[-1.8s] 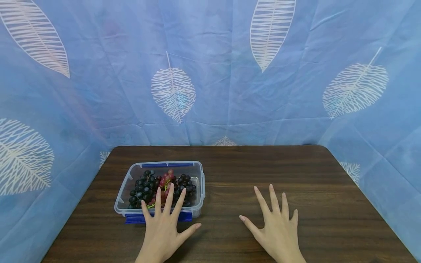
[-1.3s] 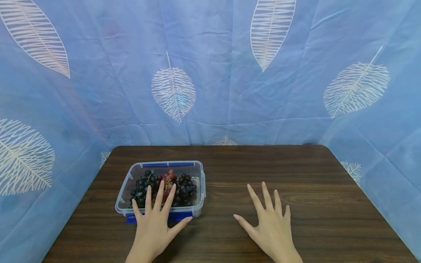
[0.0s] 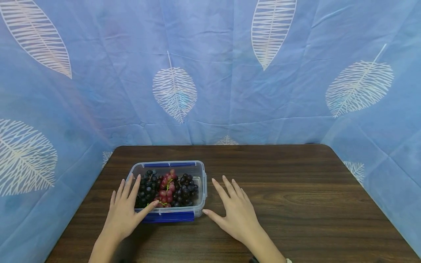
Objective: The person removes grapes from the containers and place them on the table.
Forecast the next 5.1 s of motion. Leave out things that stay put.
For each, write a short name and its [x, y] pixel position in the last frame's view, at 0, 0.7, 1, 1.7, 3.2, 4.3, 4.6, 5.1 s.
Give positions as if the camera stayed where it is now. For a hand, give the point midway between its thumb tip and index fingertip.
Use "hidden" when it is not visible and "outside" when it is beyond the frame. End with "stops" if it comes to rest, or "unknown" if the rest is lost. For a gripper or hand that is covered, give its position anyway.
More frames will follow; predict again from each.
dark purple grape bunch: [186, 190] [186, 190] [186, 190] [186, 190] [180, 188] [183, 185] [184, 182] [184, 181]
right hand: [213, 194] [194, 184] [185, 184] [183, 193] [182, 191] [187, 184] [188, 182] [189, 181]

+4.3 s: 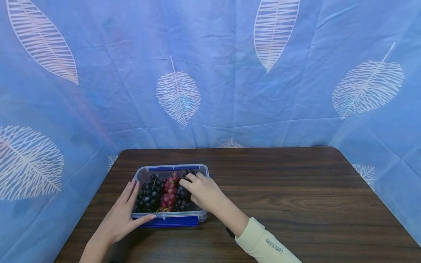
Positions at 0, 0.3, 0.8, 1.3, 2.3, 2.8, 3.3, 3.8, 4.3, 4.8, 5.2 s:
dark purple grape bunch: [186, 190] [187, 187] [187, 185] [189, 183] [196, 176] [210, 171] [225, 166] [232, 169] [233, 177] [235, 183] [233, 186]
right hand: [191, 187] [192, 186] [193, 184] [196, 182] [206, 173] [220, 168] [235, 165] [242, 168] [244, 173] [246, 177] [242, 180]

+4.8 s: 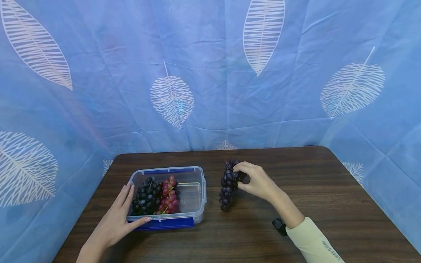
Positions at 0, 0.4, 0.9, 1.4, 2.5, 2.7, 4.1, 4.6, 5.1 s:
red grape bunch with green stem: [169, 197] [169, 197] [169, 197] [169, 197] [169, 197] [169, 197] [169, 197] [177, 201] [176, 202]
right hand: [240, 177] [237, 180] [235, 179] [236, 179] [229, 175] [223, 175] [185, 194] [181, 202] [180, 207]

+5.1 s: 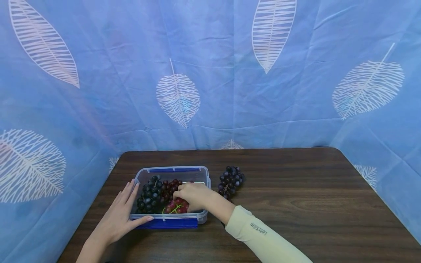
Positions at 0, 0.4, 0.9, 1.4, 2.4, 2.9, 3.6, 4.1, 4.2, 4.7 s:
red grape bunch with green stem: [181, 204] [181, 205] [181, 205] [180, 205] [176, 198] [175, 194] [178, 188] [183, 185] [185, 184] [193, 183]
right hand: [185, 206] [184, 206] [186, 206] [186, 206] [182, 198] [182, 194] [184, 189] [190, 187] [191, 186] [197, 184]

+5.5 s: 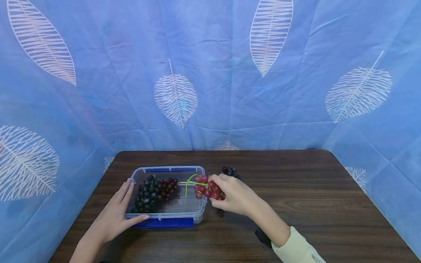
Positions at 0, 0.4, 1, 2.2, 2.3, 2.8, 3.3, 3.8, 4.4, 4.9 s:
red grape bunch with green stem: [212, 189] [221, 191] [233, 192] [260, 186] [262, 186] [264, 187] [267, 187] [271, 187] stops
right hand: [215, 192] [224, 195] [236, 194] [262, 185] [263, 185] [265, 183] [269, 179] [274, 178] [275, 178] [275, 183]

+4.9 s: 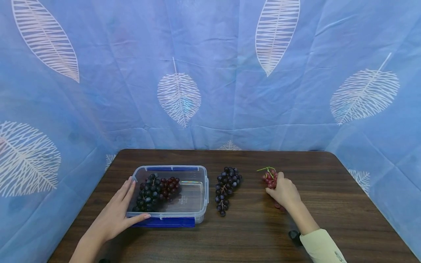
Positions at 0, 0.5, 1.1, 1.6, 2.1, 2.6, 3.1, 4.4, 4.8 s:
right hand: [278, 184] [277, 184] [275, 182] [270, 185] [263, 190] [245, 191] [221, 188] [181, 192] [174, 193]

